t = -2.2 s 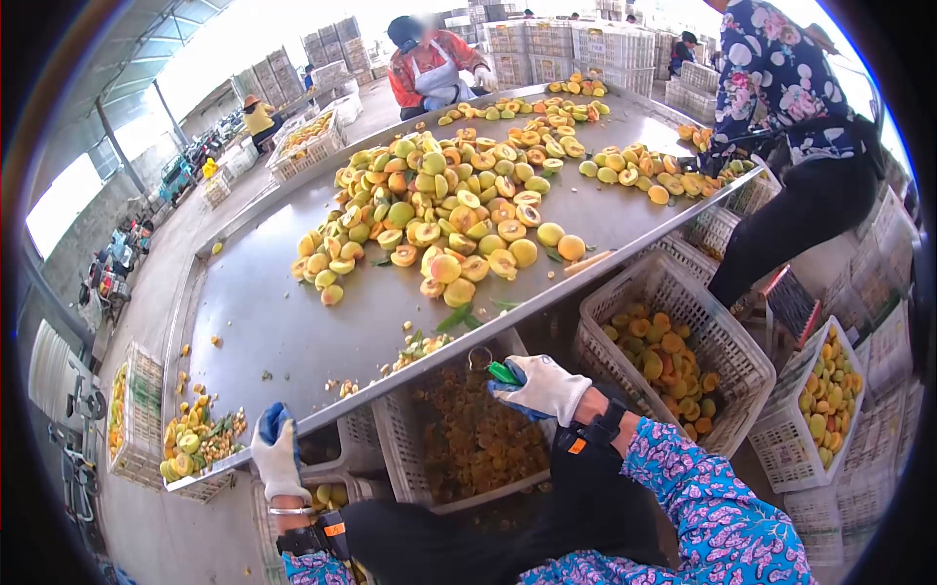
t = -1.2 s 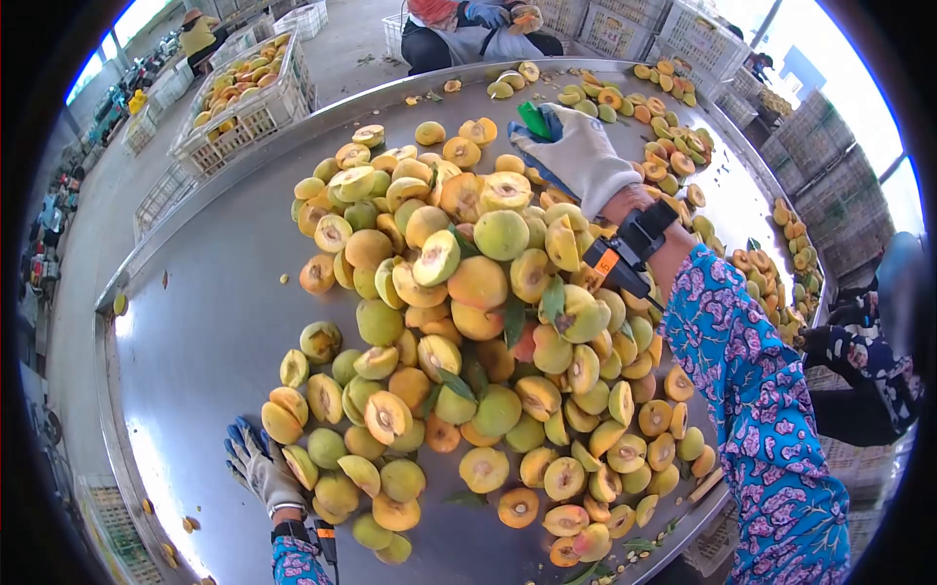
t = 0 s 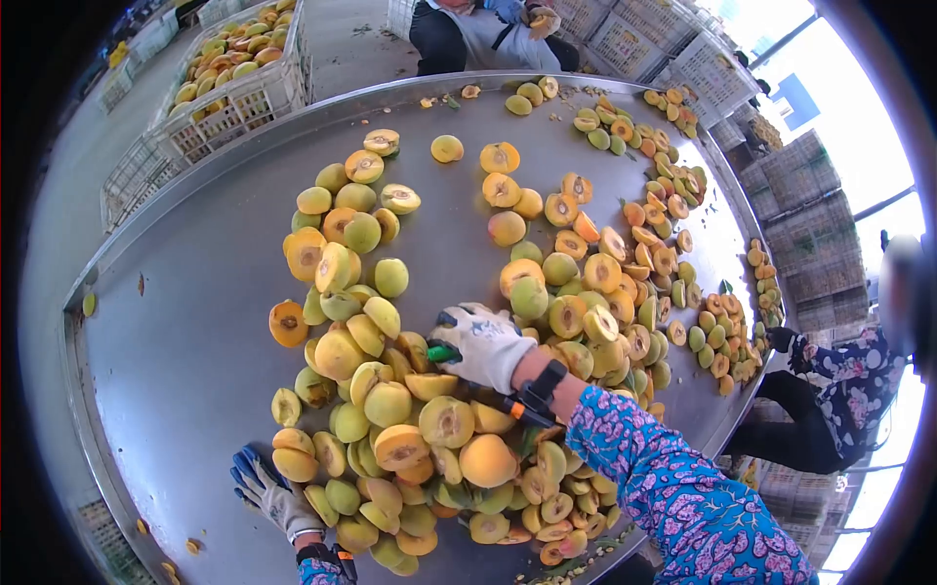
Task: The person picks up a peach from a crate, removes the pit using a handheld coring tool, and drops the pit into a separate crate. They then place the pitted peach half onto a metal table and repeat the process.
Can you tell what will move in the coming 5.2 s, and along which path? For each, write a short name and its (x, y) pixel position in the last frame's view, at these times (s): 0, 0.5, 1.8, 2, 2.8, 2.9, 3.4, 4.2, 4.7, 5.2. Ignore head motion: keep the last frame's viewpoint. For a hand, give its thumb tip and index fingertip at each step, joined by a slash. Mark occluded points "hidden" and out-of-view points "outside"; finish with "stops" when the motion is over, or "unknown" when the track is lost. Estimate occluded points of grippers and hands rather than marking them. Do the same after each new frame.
green-handled coring tool: (439, 352) (402, 219) (295, 380) (209, 286) (314, 144) (331, 146) (453, 485) (488, 270) (529, 427) (223, 404)
pile of peach halves: (439, 409) (409, 493) (409, 493) (409, 493) (409, 493) (409, 493) (414, 501) (480, 479) (450, 519) (418, 541)
yellow-green peach half: (286, 407) (286, 407) (286, 407) (286, 407) (286, 407) (286, 407) (286, 407) (286, 407) (286, 407) (229, 424)
right hand: (448, 366)/(440, 340) (398, 240)/(398, 221) (298, 390)/(296, 371) (217, 305)/(227, 292) (316, 152)/(324, 144) (327, 156)/(336, 146) (458, 484)/(452, 470) (490, 278)/(491, 262) (522, 432)/(519, 410) (231, 413)/(233, 393)

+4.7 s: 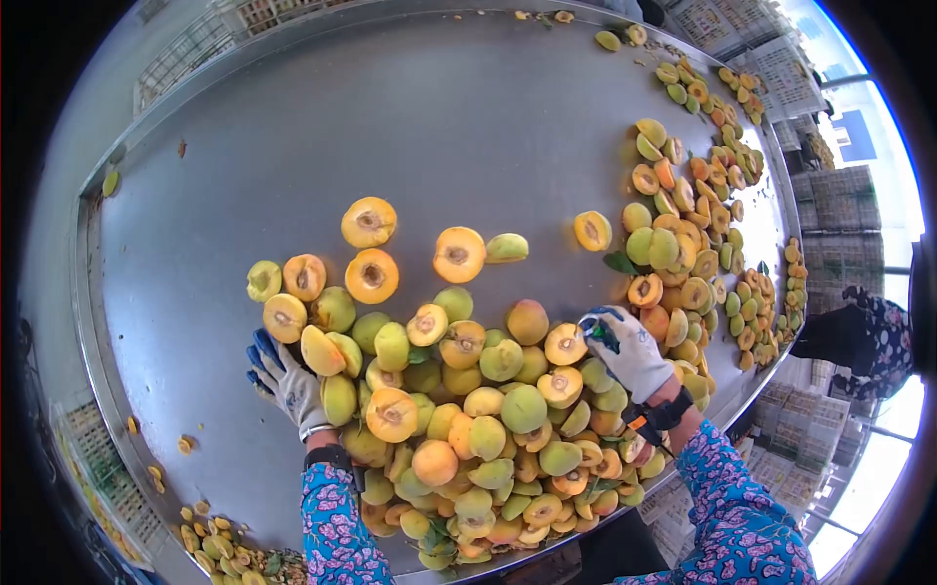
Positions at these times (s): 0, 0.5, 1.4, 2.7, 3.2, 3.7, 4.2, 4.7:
green-handled coring tool: (596, 332) (257, 266) (345, 258) outside outside outside outside outside
pile of peach halves: (476, 431) (442, 450) (500, 394) stops
yellow-green peach half: (263, 279) (258, 293) (301, 321) (411, 553) outside outside outside outside
left hand: (301, 357)/(269, 333) (265, 359)/(241, 345) (331, 447)/(319, 429) outside outside outside outside outside
right hand: (588, 336)/(588, 313) (266, 276)/(272, 255) (351, 281)/(361, 254) outside outside outside/(577, 584) outside outside

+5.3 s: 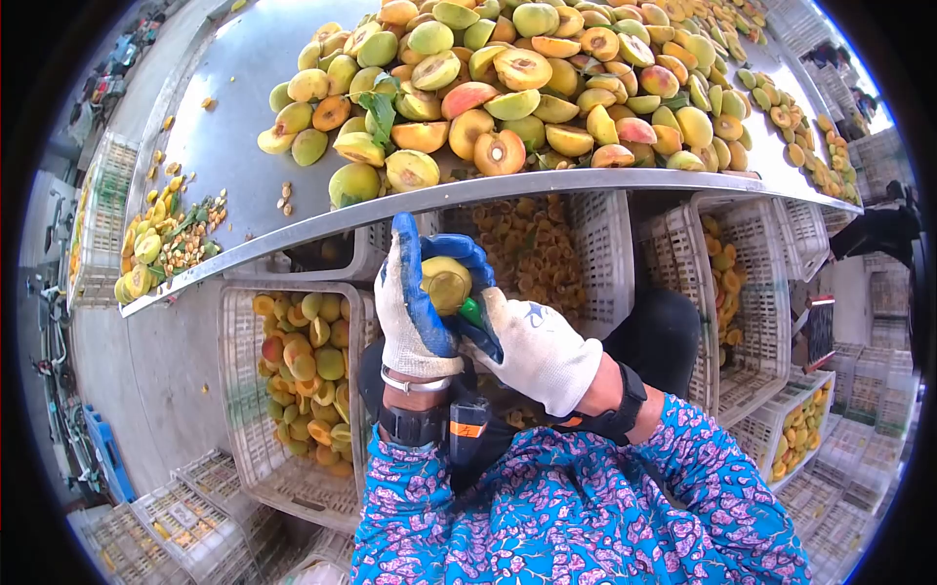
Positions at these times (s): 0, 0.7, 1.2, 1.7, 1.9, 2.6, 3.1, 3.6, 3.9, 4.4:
green-handled coring tool: (468, 309) (515, 323) (561, 323) (549, 329) (544, 325) (477, 309) (449, 298) (451, 314) (469, 321) (478, 320)
yellow-green peach half: (444, 284) (460, 269) hidden hidden hidden hidden hidden hidden hidden hidden
yellow-green peach half: (354, 186) (354, 186) (354, 186) (335, 182) (326, 180) (405, 274) (421, 276) (437, 294) (462, 298) (463, 292)
left hand: (398, 224)/(457, 244) (437, 208)/(490, 231) (261, 313)/(246, 302) (381, 188)/(346, 164) (339, 169)/(322, 159) (332, 238)/(400, 212) (359, 240)/(419, 221) (410, 244)/(438, 248) (447, 241)/(470, 256) (445, 249)/(478, 243)
right hand: (471, 346)/(481, 312) (534, 327)/(518, 368) (550, 339)/(559, 333) (541, 344)/(551, 339) (538, 339)/(548, 330) (471, 339)/(494, 312) (444, 333)/(467, 305) (443, 351)/(454, 334) (459, 352)/(468, 357) (467, 342)/(475, 371)

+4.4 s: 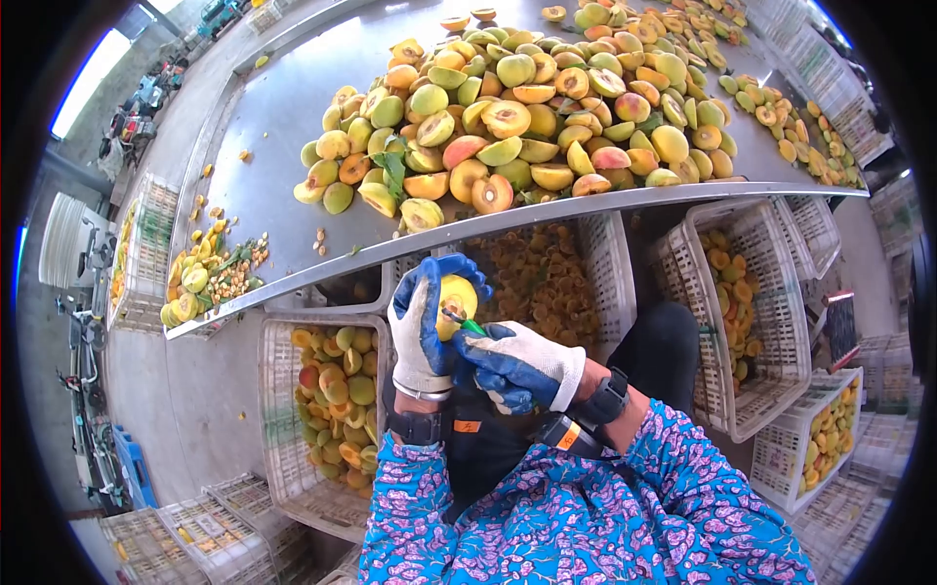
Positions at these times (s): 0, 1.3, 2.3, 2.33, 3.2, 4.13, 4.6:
green-handled coring tool: (470, 328) (484, 346) (508, 365) (505, 360) (543, 350) (551, 335) (539, 334)
yellow-green peach half: (455, 304) (478, 331) (471, 339) (469, 336) hidden hidden hidden
left hand: (436, 270)/(465, 266) (496, 288)/(500, 303) (505, 284)/(507, 297) (501, 279)/(506, 294) (302, 321)/(287, 305) (387, 203)/(379, 181) (376, 216)/(361, 180)
right hand: (461, 345)/(470, 371) (488, 352)/(484, 395) (503, 342)/(496, 385) (503, 339)/(498, 381) (540, 361)/(548, 353) (548, 348)/(556, 342) (534, 347)/(546, 341)

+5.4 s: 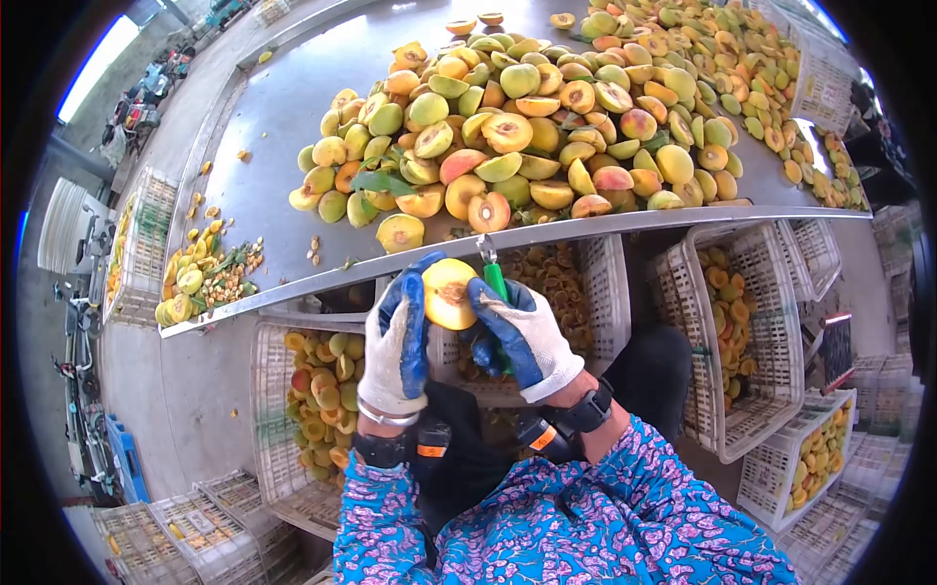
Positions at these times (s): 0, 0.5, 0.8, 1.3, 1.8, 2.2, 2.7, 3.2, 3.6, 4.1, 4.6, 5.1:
green-handled coring tool: (493, 278) (447, 330) (450, 334) (461, 352) (467, 364) (468, 373) (513, 356) (529, 365) (522, 375) (522, 336) (443, 347) (453, 293)
yellow peach half: (449, 294) (418, 316) (428, 319) (449, 330) (453, 349) (455, 353) (440, 318) (318, 360) hidden hidden hidden hidden
yellow-green peach half: (400, 233) (400, 233) (400, 233) (400, 233) (400, 233) (400, 233) (400, 233) (400, 233) (401, 231) (341, 261) (404, 324) (420, 322)
left hand: (422, 288)/(434, 263) (364, 290)/(412, 269) (374, 289)/(424, 276) (421, 283)/(454, 295) (456, 296)/(477, 319) (451, 307)/(467, 323) (419, 272)/(449, 287) (292, 328)/(304, 321) (404, 237)/(375, 214) (316, 243)/(351, 225) (358, 300)/(396, 275) (378, 301)/(417, 275)
right hand: (470, 299)/(467, 299) (443, 358)/(460, 334) (446, 364)/(466, 339) (450, 375)/(462, 380) (472, 375)/(466, 413) (470, 381)/(458, 419) (526, 363)/(525, 403) (524, 381)/(536, 375) (520, 388)/(532, 383) (512, 355)/(519, 358) (438, 375)/(458, 353) (445, 320)/(458, 303)

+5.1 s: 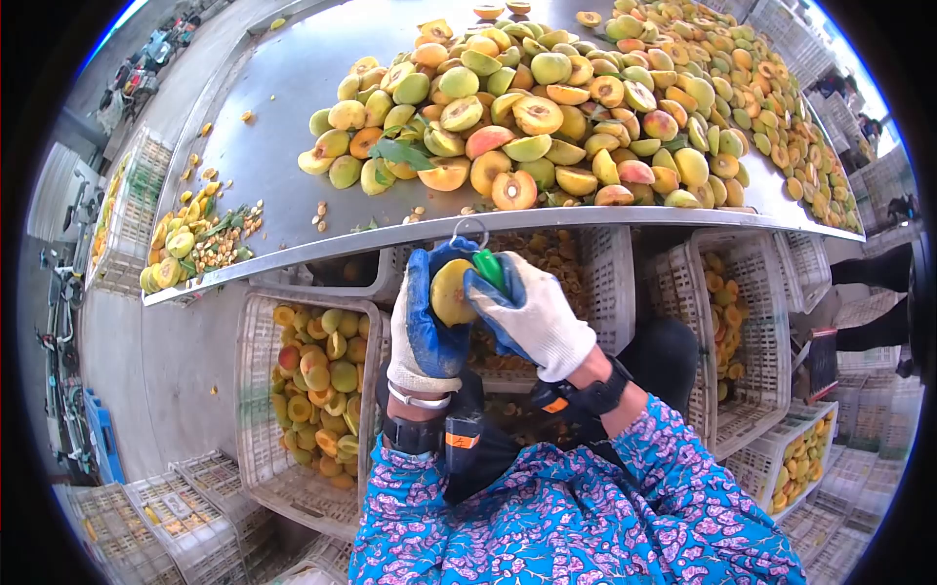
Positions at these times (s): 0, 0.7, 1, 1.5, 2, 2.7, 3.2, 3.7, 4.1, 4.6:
green-handled coring tool: (485, 265) (474, 322) (474, 330) (463, 312) (500, 274) (475, 325) (472, 333) (483, 324) (459, 315) (474, 317)
yellow-green peach half: (452, 291) (447, 299) (455, 306) (448, 292) (459, 285) (451, 306) (461, 309) (475, 312) (450, 297) (464, 303)
left hand: (408, 265)/(450, 242) (402, 260)/(462, 252) (419, 267)/(473, 264) (419, 252)/(464, 251) (423, 266)/(456, 232) (414, 264)/(460, 257) (445, 262)/(471, 274) (467, 271)/(479, 264) (436, 249)/(459, 252) (442, 256)/(462, 264)
right hand: (475, 292)/(487, 277) (469, 351)/(486, 326) (472, 359)/(487, 332) (459, 343)/(474, 327) (482, 304)/(489, 289) (468, 354)/(490, 337) (464, 364)/(469, 345) (482, 348)/(500, 338) (461, 339)/(477, 326) (490, 336)/(501, 326)

